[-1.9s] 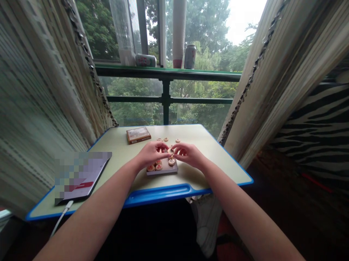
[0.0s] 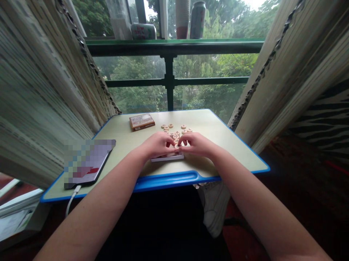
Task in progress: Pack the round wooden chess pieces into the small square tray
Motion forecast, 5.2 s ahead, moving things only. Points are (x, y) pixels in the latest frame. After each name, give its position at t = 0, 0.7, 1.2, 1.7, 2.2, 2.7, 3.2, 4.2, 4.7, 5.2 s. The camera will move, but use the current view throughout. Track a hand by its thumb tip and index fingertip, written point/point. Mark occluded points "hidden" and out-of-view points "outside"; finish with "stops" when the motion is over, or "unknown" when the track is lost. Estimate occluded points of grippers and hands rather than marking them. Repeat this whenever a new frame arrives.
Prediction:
left hand: (178, 150)/(175, 149) (174, 140)/(173, 142) (163, 123)/(165, 127) (164, 126)/(167, 133) (163, 124)/(166, 134) (163, 122)/(166, 133) (159, 119)/(164, 130) (158, 120)/(164, 133) (153, 116)/(159, 124) (161, 121)/(168, 133)
right hand: (180, 149)/(179, 147) (181, 144)/(179, 145) (189, 132)/(189, 130) (198, 129)/(192, 128) (194, 131)/(189, 131) (192, 133)/(188, 132) (195, 134)/(189, 129) (186, 133)/(182, 133) (194, 132)/(192, 122) (193, 135)/(186, 131)

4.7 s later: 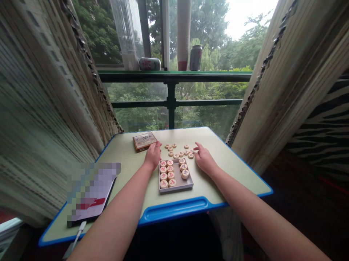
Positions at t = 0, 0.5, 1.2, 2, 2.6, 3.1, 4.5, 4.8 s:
round wooden chess piece: (171, 154) (171, 154) (169, 154) (167, 148) (181, 157) (183, 164) (187, 181) (187, 182)
left hand: (159, 139)/(163, 144) (166, 144)/(172, 154) (169, 145)/(174, 156) (171, 147)/(169, 150) (183, 160)/(181, 147) (184, 169)/(185, 154) (187, 185)/(186, 183) (188, 185)/(187, 184)
right hand: (197, 153)/(194, 143) (196, 155)/(189, 151) (196, 157)/(187, 154) (196, 158)/(187, 153) (184, 160)/(183, 157) (183, 170)/(182, 166) (190, 183)/(187, 179) (190, 183)/(187, 179)

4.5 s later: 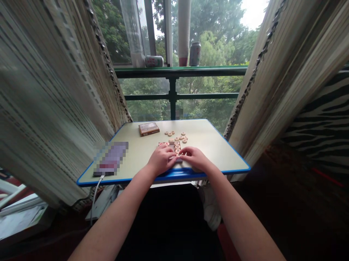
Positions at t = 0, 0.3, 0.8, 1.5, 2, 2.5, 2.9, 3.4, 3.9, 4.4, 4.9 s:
round wooden chess piece: (185, 141) (185, 141) (185, 141) (185, 141) (188, 139) (189, 142) (189, 142) (188, 142) (184, 145) (180, 154) (179, 158)
left hand: (177, 157)/(178, 158) (178, 158)/(178, 159) (177, 157)/(175, 161) (177, 157)/(175, 160) (177, 157)/(175, 160) (176, 157)/(176, 157) (176, 156)/(176, 154) (177, 156)/(179, 151) (176, 153)/(175, 149) (176, 157)/(177, 153) (179, 159)/(178, 157)
right hand: (180, 156)/(179, 155) (180, 157)/(179, 155) (180, 156)/(178, 157) (181, 155)/(181, 158) (191, 138)/(185, 137) (188, 141)/(189, 142) (189, 141)/(190, 141) (189, 141)/(190, 141) (184, 144)/(185, 145) (181, 156)/(180, 152) (179, 158)/(180, 155)

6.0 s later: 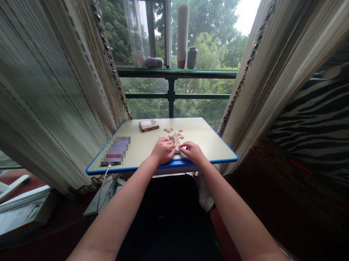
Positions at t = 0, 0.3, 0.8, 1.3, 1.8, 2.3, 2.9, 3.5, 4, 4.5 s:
left hand: (176, 149)/(176, 150) (175, 149)/(176, 150) (176, 148)/(175, 151) (175, 146)/(173, 149) (169, 139)/(170, 140) (157, 130)/(161, 132) (163, 126)/(164, 125) (164, 131)/(168, 130) (163, 130)/(166, 127) (163, 132)/(168, 130)
right hand: (180, 148)/(179, 148) (180, 147)/(179, 148) (181, 147)/(179, 147) (183, 145)/(181, 145) (181, 136)/(179, 137) (180, 133)/(173, 130) (173, 133)/(174, 134) (174, 133)/(173, 134) (173, 132)/(173, 132) (176, 133)/(173, 132)

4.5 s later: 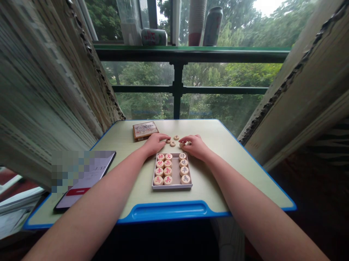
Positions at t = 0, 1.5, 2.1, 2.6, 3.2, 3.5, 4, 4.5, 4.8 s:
round wooden chess piece: (168, 141) (178, 144) (176, 153) (176, 155) (177, 156) (175, 161) stops
left hand: (164, 142)/(171, 139) (179, 149)/(177, 144) (177, 158)/(176, 152) (177, 159)/(176, 153) (177, 162)/(176, 155) (176, 157)/(176, 155) (168, 155)/(174, 159) (172, 158)/(173, 163) (172, 157)/(173, 162)
right hand: (183, 145)/(179, 143) (180, 143)/(179, 144) (181, 151)/(179, 151) (182, 152)/(179, 153) (182, 152)/(180, 152) (182, 154)/(180, 154) (179, 157)/(175, 160) stops

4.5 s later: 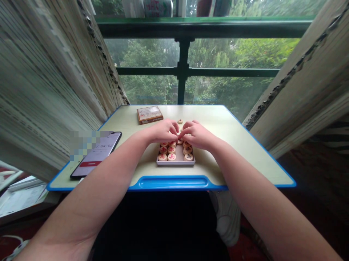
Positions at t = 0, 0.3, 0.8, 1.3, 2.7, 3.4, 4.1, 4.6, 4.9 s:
left hand: (176, 138)/(177, 143) (176, 137)/(178, 142) (177, 138)/(178, 141) (175, 136)/(179, 140) (173, 116)/(176, 129) (171, 114)/(176, 122) (180, 119)/(179, 121) (177, 121)/(178, 120) (177, 121)/(177, 120)
right hand: (183, 135)/(178, 140) (183, 135)/(179, 140) (184, 135)/(180, 139) (190, 129)/(185, 133) (193, 129)/(190, 129) (197, 123)/(191, 121) (194, 123)/(189, 122) (181, 135)/(170, 138) (180, 135)/(171, 139)

